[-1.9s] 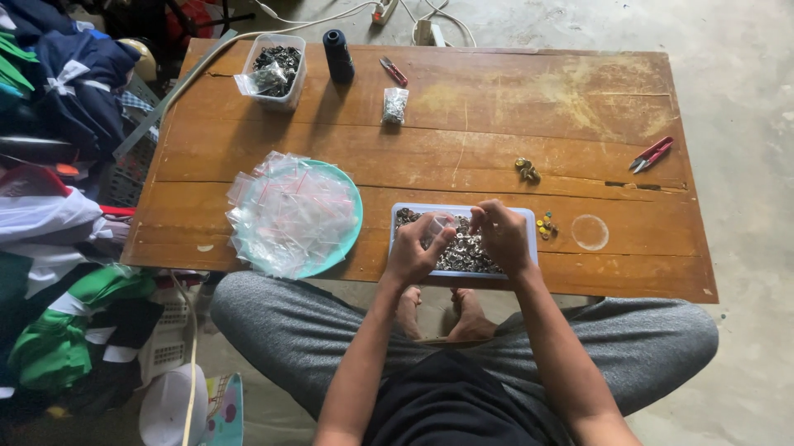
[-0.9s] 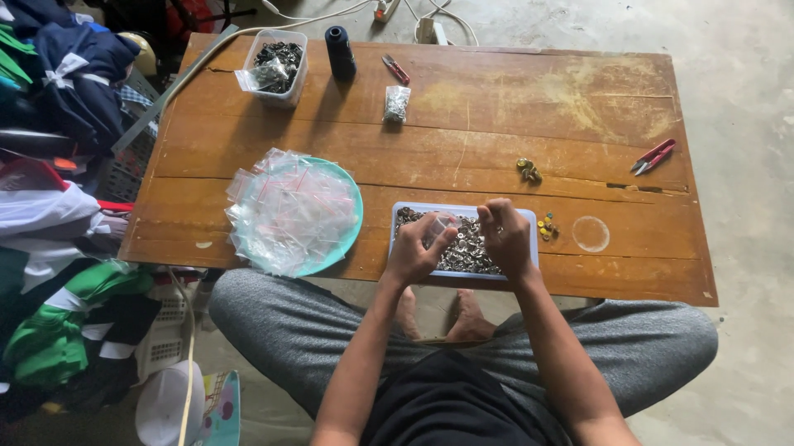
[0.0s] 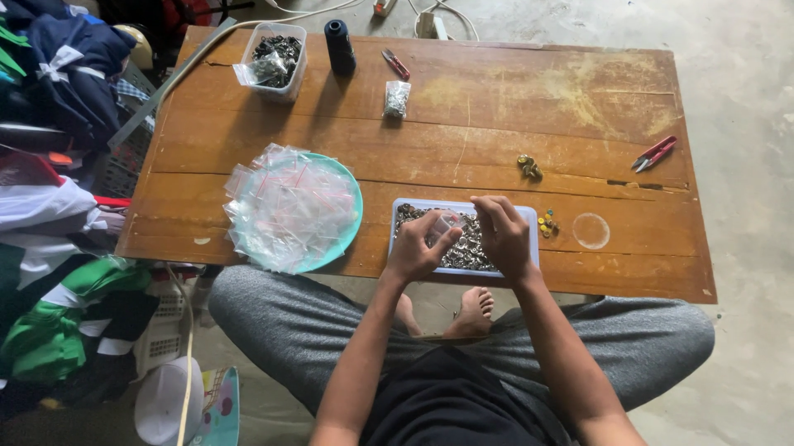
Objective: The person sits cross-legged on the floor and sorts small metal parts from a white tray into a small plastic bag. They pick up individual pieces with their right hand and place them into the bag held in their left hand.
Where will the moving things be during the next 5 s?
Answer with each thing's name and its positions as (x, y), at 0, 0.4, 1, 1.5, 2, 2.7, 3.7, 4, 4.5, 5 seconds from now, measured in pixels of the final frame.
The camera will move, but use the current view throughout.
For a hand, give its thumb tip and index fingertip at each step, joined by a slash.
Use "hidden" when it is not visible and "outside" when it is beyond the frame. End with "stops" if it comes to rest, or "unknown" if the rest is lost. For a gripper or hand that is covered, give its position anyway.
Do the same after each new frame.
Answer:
right hand: (478, 207)/(470, 201) (469, 215)/(466, 213) (472, 218)/(463, 213) (449, 239)/(452, 231) (454, 231)/(455, 224) (463, 224)/(458, 224) (445, 251)/(449, 244) (451, 236)/(454, 240) (463, 219)/(458, 204) (465, 223)/(468, 224)

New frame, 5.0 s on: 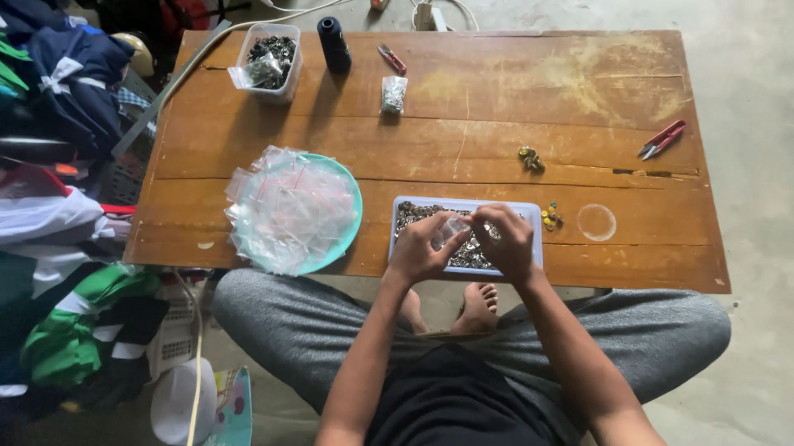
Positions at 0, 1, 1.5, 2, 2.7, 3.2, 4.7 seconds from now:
small clear plastic zip bag: (450, 230) (438, 220) (445, 222) (451, 230) (442, 226) (440, 226) (439, 218)
left hand: (468, 237)/(464, 219) (448, 217)/(449, 211) (457, 223)/(455, 220) (465, 232)/(457, 223) (461, 228)/(441, 217) (463, 224)/(435, 223) (460, 231)/(452, 214)
right hand: (467, 217)/(470, 219) (455, 232)/(455, 225) (478, 219)/(475, 218) (465, 215)/(465, 216) (463, 208)/(461, 203) (462, 212)/(456, 201) (484, 260)/(479, 250)

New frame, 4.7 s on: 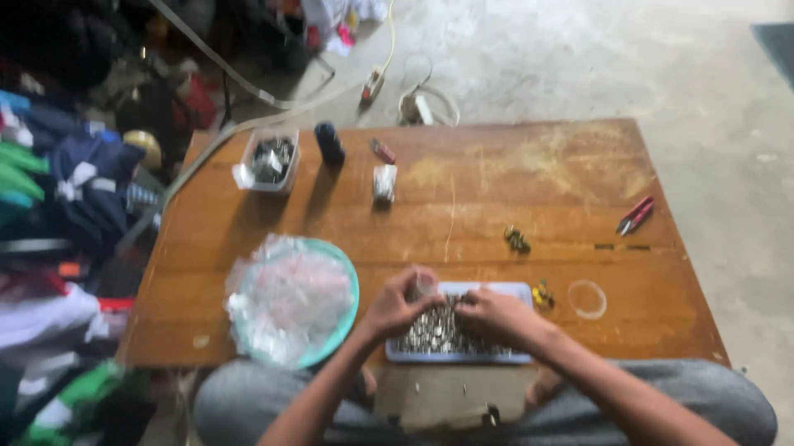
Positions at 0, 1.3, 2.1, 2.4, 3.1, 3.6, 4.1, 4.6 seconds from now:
small clear plastic zip bag: (423, 287) (443, 315) (445, 319) (456, 310) (464, 311) (468, 308) (467, 308) (465, 313)
left hand: (444, 300)/(435, 283) (467, 328)/(453, 322) (466, 330)/(453, 319) (466, 331)/(466, 302) (472, 336)/(471, 320) (474, 343)/(475, 326) (472, 330)/(470, 325) (465, 331)/(456, 330)
right hand: (472, 323)/(466, 313) (464, 303)/(470, 301) (453, 339)/(455, 321) (467, 317)/(477, 318) (468, 323)/(468, 318) (477, 303)/(485, 303) (477, 307)/(474, 307) (474, 321)/(474, 319)

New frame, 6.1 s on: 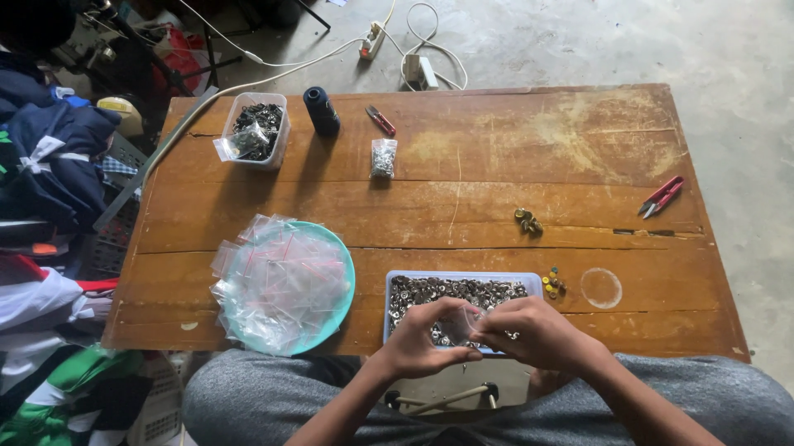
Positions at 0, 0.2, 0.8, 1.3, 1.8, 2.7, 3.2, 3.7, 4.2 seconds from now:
small clear plastic zip bag: (463, 323) (454, 323) (441, 308) (442, 304) (458, 320) (454, 314) (456, 313) (457, 311) (469, 329)
left hand: (480, 358)/(477, 314) (479, 341)/(468, 321) (459, 312)/(455, 298) (461, 314)/(455, 301) (478, 334)/(470, 321) (473, 319)/(470, 311) (475, 321)/(470, 312) (475, 321)/(471, 312) (488, 340)/(483, 319)
right hand: (475, 340)/(480, 342) (476, 339)/(467, 323) (478, 333)/(463, 322) (478, 322)/(478, 319) (483, 313)/(483, 308) (491, 325)/(491, 321) (484, 320)/(493, 321) (482, 314)/(485, 311) (489, 322)/(484, 318)

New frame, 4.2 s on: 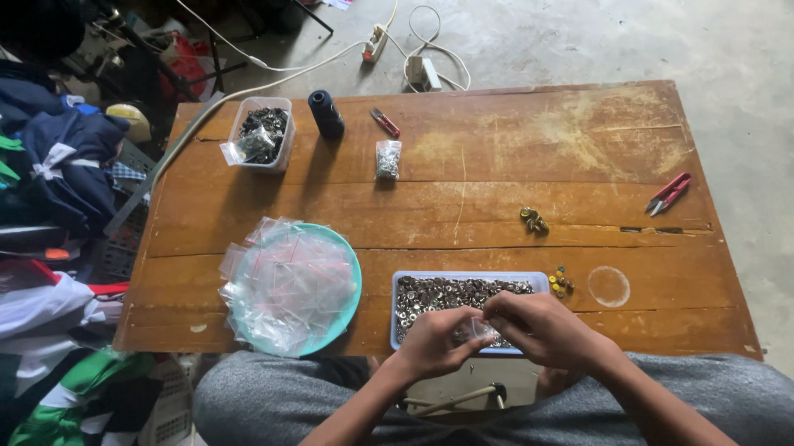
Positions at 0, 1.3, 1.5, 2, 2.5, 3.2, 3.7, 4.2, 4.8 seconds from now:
small clear plastic zip bag: (473, 331) (467, 318) (468, 321) (468, 320) (468, 321) (467, 324) (473, 326) (467, 323) (464, 316)
left hand: (492, 342)/(488, 321) (481, 328)/(478, 314) (483, 330)/(482, 318) (483, 332)/(480, 320) (484, 332)/(482, 321) (486, 334)/(483, 322) (488, 338)/(487, 325) (484, 331)/(479, 323) (480, 325)/(475, 316)
right hand: (493, 324)/(488, 319) (478, 332)/(464, 302) (491, 328)/(467, 312) (492, 310)/(493, 309) (489, 304)/(490, 301) (487, 326)/(488, 312) (487, 320)/(481, 314) (484, 324)/(473, 303) (491, 336)/(483, 315)

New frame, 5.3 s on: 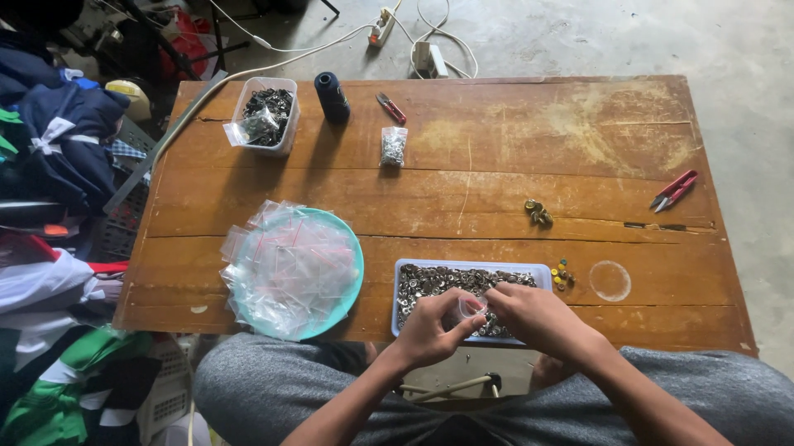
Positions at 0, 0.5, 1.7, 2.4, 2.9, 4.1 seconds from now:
right hand: (495, 315)/(499, 311) (498, 313)/(494, 313) (489, 310)/(483, 294) (485, 314)/(480, 306) (485, 313)/(478, 304) (493, 300)/(490, 292)

